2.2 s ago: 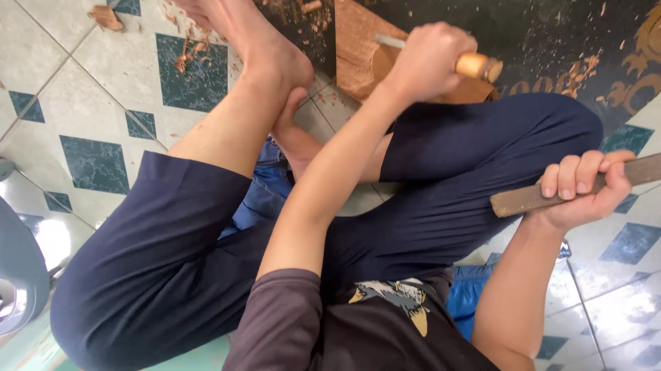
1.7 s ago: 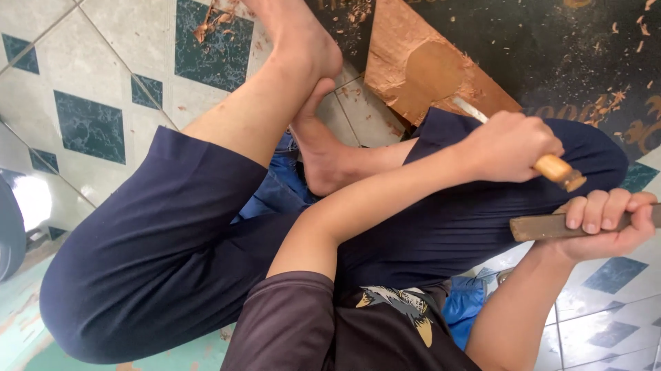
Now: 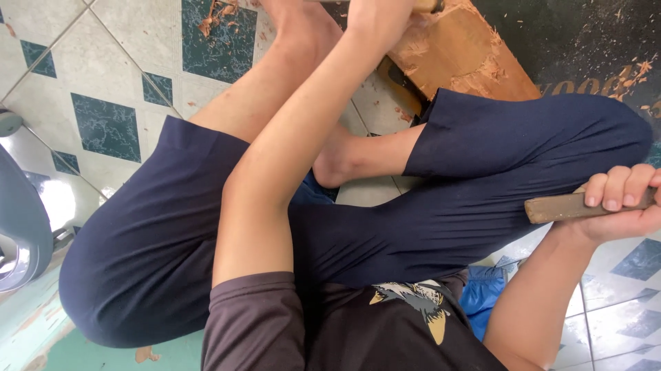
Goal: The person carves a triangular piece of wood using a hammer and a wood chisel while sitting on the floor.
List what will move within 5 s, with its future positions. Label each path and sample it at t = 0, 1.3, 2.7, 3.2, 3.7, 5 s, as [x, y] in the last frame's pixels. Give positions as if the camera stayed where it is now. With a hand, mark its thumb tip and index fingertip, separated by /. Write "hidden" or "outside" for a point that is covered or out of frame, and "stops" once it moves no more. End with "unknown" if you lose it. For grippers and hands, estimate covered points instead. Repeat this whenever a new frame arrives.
claw hammer with wooden handle: [649, 198] outside [563, 156] [572, 166] [655, 209] [558, 149]
wood chisel with orange handle: [405, 3] [493, 72] [479, 66] [471, 76] [482, 71] [470, 71]
left hand: [458, 13]/[436, 15] [521, 71]/[523, 66] [498, 77]/[500, 70] [492, 84]/[499, 70] [502, 81]/[505, 75] [487, 79]/[482, 73]
right hand: outside/[654, 183] outside [533, 190]/[531, 198] [527, 185]/[526, 193] [593, 226]/[590, 230] [517, 176]/[518, 178]

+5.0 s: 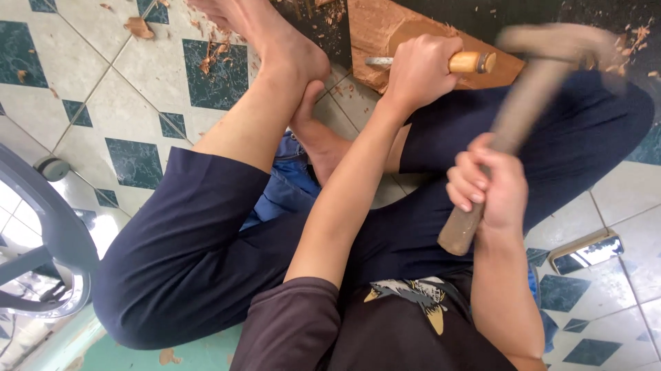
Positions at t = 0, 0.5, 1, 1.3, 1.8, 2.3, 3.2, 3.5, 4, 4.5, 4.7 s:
claw hammer with wooden handle: [516, 118] [551, 139] [499, 136] [526, 139] [584, 146] [496, 146] [592, 152] [572, 149] [577, 153] [577, 158] [580, 138]
wood chisel with orange handle: [433, 62] [428, 62] [425, 61] [419, 63] [422, 62] [414, 62] [420, 68] [417, 67] [421, 68] [392, 56] [370, 59]
left hand: [451, 66]/[444, 62] [445, 64]/[441, 61] [444, 64]/[437, 61] [438, 67]/[434, 64] [445, 66]/[443, 58] [435, 68]/[430, 63] [442, 68]/[441, 60] [440, 66]/[435, 63] [443, 69]/[441, 61] [434, 62]/[416, 41] [390, 69]/[402, 13]
right hand: [485, 151]/[484, 153] [508, 168]/[509, 175] [478, 169]/[478, 174] [480, 172]/[481, 176] [533, 180]/[534, 185] [481, 174]/[480, 179] [542, 178]/[539, 182] [522, 182]/[518, 183] [527, 189]/[523, 192] [532, 187]/[527, 190] [532, 171]/[527, 171]

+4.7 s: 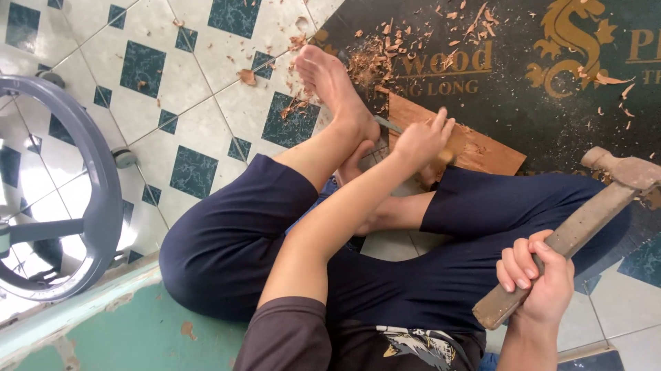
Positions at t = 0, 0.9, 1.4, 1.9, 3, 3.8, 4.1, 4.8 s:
claw hammer with wooden handle: [580, 229] [586, 223] [574, 226] [605, 235] [589, 219] [591, 220] stops
wood chisel with orange handle: [415, 139] [453, 110] [512, 133] [501, 142] [489, 149] [496, 141] [494, 144] [504, 137]
triangular piece of wood: [446, 140] [465, 124] stops
left hand: [429, 152]/[449, 114] [466, 126]/[500, 130] [532, 150]/[528, 142] [518, 155]/[513, 153] [503, 168]/[499, 162] [525, 161]/[513, 148] [511, 160]/[511, 153] [519, 150]/[524, 146]
right hand: [540, 248]/[536, 246] [536, 248]/[535, 250] [538, 244]/[536, 241] [559, 249]/[556, 248] [554, 235]/[547, 233] [549, 229]/[549, 224] stops

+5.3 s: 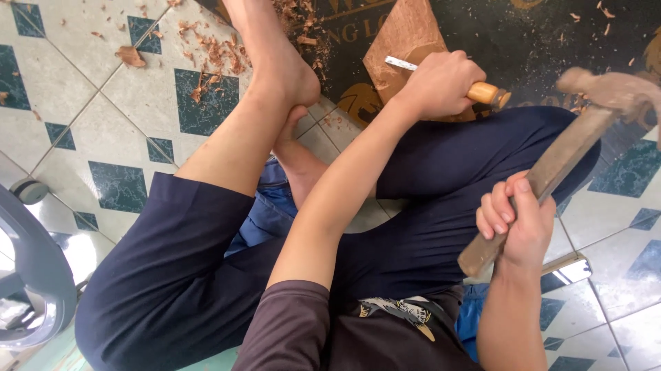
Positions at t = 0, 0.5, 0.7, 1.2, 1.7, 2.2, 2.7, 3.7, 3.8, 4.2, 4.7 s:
claw hammer with wooden handle: [555, 163] [562, 184] [516, 172] [589, 184] [512, 166] [545, 177] [562, 198] [508, 157] [539, 163] [566, 177] [586, 196]
wood chisel with orange handle: [448, 80] [448, 74] [448, 79] [447, 77] [440, 72] [437, 73] [440, 80] [417, 65] [418, 65] [436, 70] [429, 69]
left hand: [467, 93]/[463, 92] [467, 88]/[462, 86] [468, 89]/[464, 87] [466, 90]/[461, 89] [457, 87]/[454, 87] [450, 89]/[449, 87] [454, 92]/[455, 89] [434, 78]/[446, 72] [437, 79]/[442, 74] [458, 78]/[454, 77] [446, 85]/[446, 82]
right hand: [523, 181]/[513, 191] [523, 204]/[518, 211] [500, 194]/[500, 202] [551, 200]/[547, 208] [495, 189]/[495, 198] [508, 196]/[508, 207] [526, 220]/[522, 229] [486, 182]/[487, 188] [502, 187]/[501, 194] [526, 202]/[522, 209] [533, 202]/[533, 213]

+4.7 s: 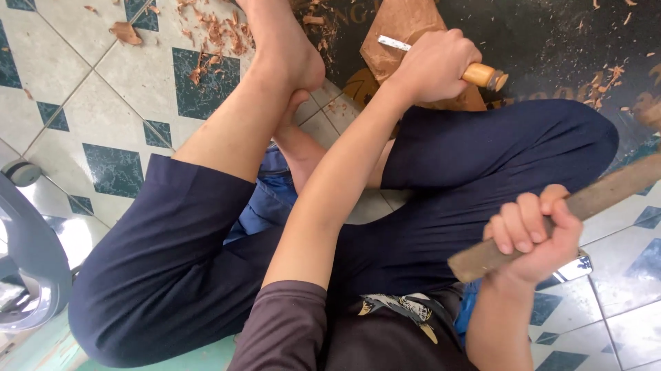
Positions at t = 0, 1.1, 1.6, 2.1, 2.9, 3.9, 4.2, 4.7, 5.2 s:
claw hammer with wooden handle: [597, 198] [519, 158] [505, 161] [553, 181] [589, 187] [539, 158] [566, 167] [523, 153] [512, 159]
wood chisel with orange handle: [443, 61] [431, 60] [443, 71] [434, 64] [441, 68] [432, 57] [432, 56] [432, 53] [405, 55]
left hand: [459, 78]/[459, 76] [449, 76]/[450, 72] [450, 84]/[451, 83] [453, 80]/[447, 77] [453, 79]/[457, 77] [450, 67]/[446, 65] [451, 67]/[448, 67] [445, 69]/[446, 66] [425, 68]/[431, 60]
right hand: [542, 202]/[541, 212] [493, 181]/[492, 189] [482, 186]/[481, 193] [502, 198]/[499, 203] [545, 202]/[539, 208] [502, 175]/[499, 183] [528, 188]/[524, 195] [480, 180]/[482, 181] [482, 180]/[483, 185]

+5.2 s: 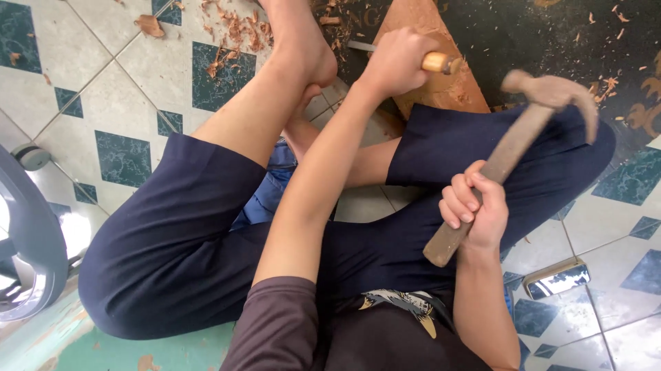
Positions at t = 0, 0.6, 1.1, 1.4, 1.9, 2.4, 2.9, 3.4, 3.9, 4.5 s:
claw hammer with wooden handle: [507, 155] [570, 163] [544, 152] [563, 131] [546, 122] [516, 135] [535, 156] [546, 145] [486, 133] [499, 130]
wood chisel with orange handle: [405, 56] [425, 57] [409, 57] [406, 61] [403, 56] [412, 53] [418, 54] stops
left hand: [423, 69]/[429, 61] [446, 61]/[446, 57] [448, 44]/[429, 60] [450, 46]/[424, 63] [440, 33]/[420, 57] [440, 55]/[436, 52] stops
right hand: [478, 175]/[479, 179] [534, 182]/[529, 189] [509, 173]/[504, 181] [546, 143]/[530, 152] [510, 139]/[510, 144] [465, 165]/[465, 170] [473, 181]/[475, 181] [486, 179]/[488, 183] [454, 175]/[454, 176] [462, 172]/[460, 171]

